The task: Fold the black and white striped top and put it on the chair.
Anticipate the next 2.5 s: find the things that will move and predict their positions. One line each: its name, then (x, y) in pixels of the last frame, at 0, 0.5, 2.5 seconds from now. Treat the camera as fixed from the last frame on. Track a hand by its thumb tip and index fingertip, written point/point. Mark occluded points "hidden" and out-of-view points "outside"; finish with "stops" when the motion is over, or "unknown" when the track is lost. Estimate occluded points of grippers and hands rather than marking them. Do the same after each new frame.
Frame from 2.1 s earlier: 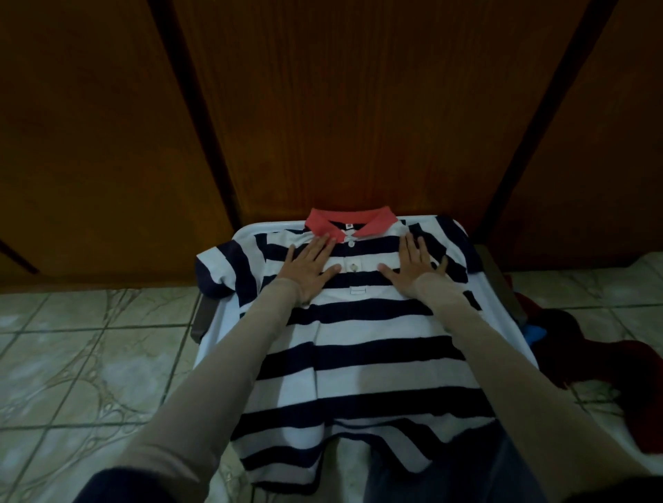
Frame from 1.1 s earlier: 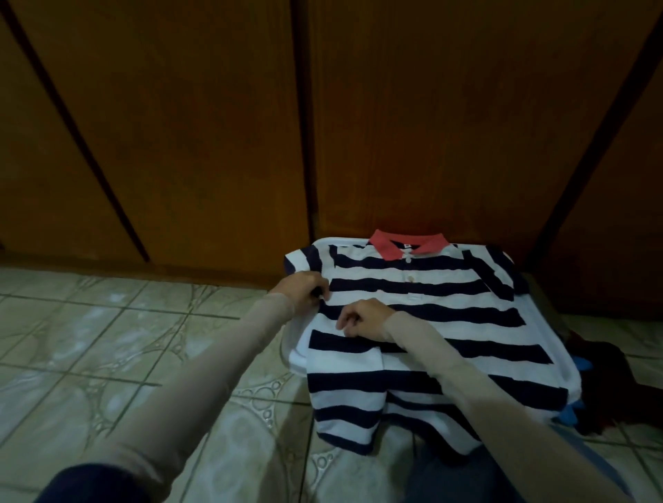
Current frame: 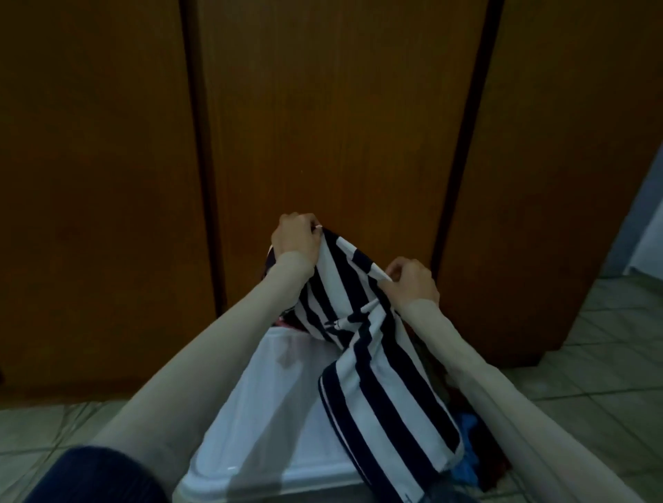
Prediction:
black and white striped polo shirt with coral collar: (357, 327) (382, 264) (357, 373)
left hand: (316, 220)/(316, 222) (352, 131)/(349, 132) (301, 283)/(298, 277)
right hand: (381, 278)/(385, 275) (441, 202)/(439, 206) (438, 266)/(441, 272)

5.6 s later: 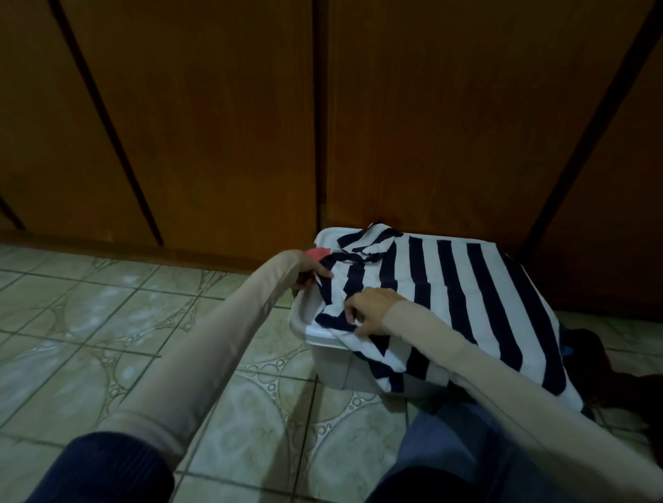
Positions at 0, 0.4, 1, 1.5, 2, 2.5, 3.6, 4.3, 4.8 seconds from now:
black and white striped polo shirt with coral collar: (435, 301) (445, 305) (443, 297) (441, 295) (423, 300) (413, 307) (408, 312) stops
right hand: (353, 329)/(349, 319) (387, 290)/(379, 283) (367, 285)/(379, 256) (359, 308)/(366, 306) (384, 308)/(376, 304) (406, 292)/(405, 289) (416, 295)/(412, 283) (425, 303)/(450, 261) (440, 277)/(451, 251)

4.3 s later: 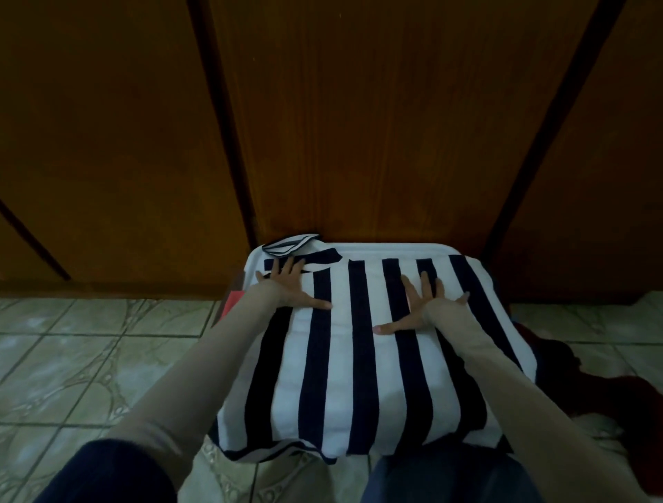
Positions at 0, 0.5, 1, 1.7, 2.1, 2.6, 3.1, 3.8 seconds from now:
black and white striped polo shirt with coral collar: (363, 347) (363, 347) (360, 343) (364, 353) (364, 369) (364, 372) (361, 370) (361, 363)
left hand: (329, 305)/(302, 258) (338, 303)/(337, 246) (359, 302)/(360, 252) (348, 303)/(355, 270) (352, 313)/(363, 310) (361, 326)/(352, 319) (382, 337)/(401, 320) (384, 322)/(390, 299)
right hand: (377, 335)/(404, 275) (394, 296)/(406, 262) (413, 296)/(405, 249) (464, 307)/(453, 272) (499, 320)/(490, 296) (505, 335)/(496, 331) (438, 336)/(439, 310) (425, 325)/(446, 294)

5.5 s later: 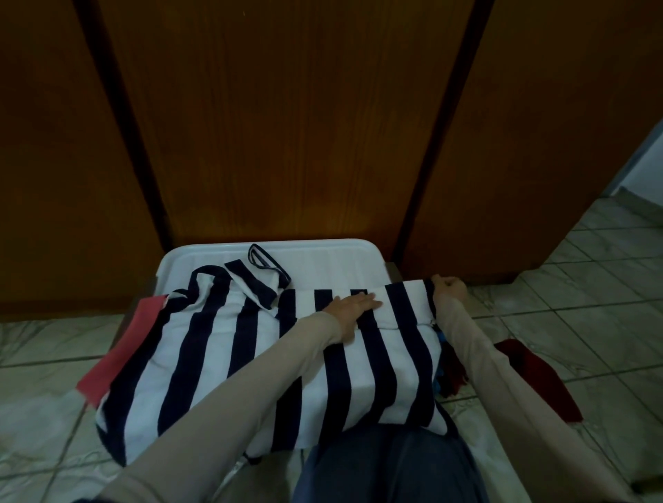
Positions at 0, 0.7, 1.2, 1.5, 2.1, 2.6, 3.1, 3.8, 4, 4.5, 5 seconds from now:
left hand: (343, 324)/(378, 295) (214, 281)/(231, 280) (174, 257)/(193, 297) (198, 294)/(192, 294) (174, 303)/(180, 266) (264, 320)/(265, 297) (196, 324)/(209, 319) (195, 355)/(217, 313) (200, 310)/(207, 309) (179, 296)/(179, 304) (182, 307)/(176, 290)
right hand: (431, 277)/(429, 278) (259, 305)/(283, 291) (270, 325)/(251, 308) (282, 325)/(267, 314) (293, 321)/(290, 293) (315, 320)/(317, 291) (255, 361)/(236, 338) (250, 317)/(264, 304) (252, 317)/(262, 303) (256, 300)/(258, 316) (266, 298)/(265, 282)

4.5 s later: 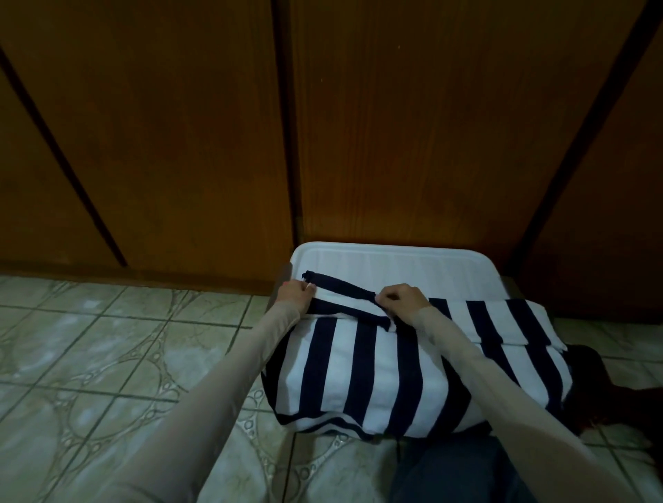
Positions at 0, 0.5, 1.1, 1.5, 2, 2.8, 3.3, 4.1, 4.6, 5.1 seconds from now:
black and white striped polo shirt with coral collar: (406, 359) (405, 358) (402, 353) (398, 339) (396, 309) (398, 305) (400, 308) (396, 287) (402, 286) (401, 284)
left hand: (311, 281)/(308, 289) (314, 291)/(309, 276) (375, 321)/(366, 285) (369, 298)/(366, 269) (365, 271)/(361, 247) (385, 313)/(396, 292) (421, 354)/(400, 337) (385, 275)/(385, 282) (402, 276)/(400, 262) (408, 291)/(416, 273)
right hand: (375, 294)/(376, 308) (383, 294)/(381, 280) (427, 336)/(426, 302) (437, 314)/(439, 284) (430, 278)/(429, 253) (468, 330)/(460, 302) (475, 377)/(470, 346) (535, 287)/(529, 287) (513, 278)/(530, 259) (459, 297)/(463, 273)

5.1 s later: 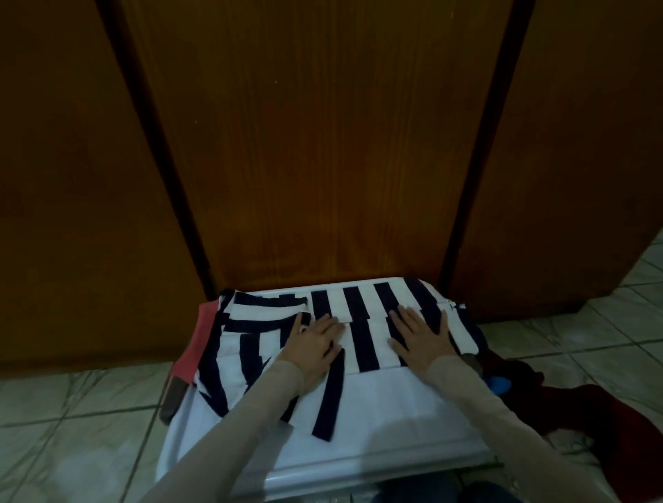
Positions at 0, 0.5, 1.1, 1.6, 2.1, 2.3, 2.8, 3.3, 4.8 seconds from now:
left hand: (337, 339)/(344, 316) (235, 372)/(262, 356) (226, 326)/(229, 325) (231, 318)/(236, 314) (215, 351)/(208, 348) (212, 351)/(205, 327) (235, 364)/(247, 352) (247, 325)/(237, 334) (294, 344)/(292, 315)
right hand: (391, 335)/(392, 305) (321, 378)/(302, 360) (290, 333)/(295, 296) (295, 335)/(298, 300) (292, 372)/(276, 321) (318, 364)/(294, 369) (293, 325)/(311, 297) (320, 354)/(310, 357) (307, 341)/(306, 313)

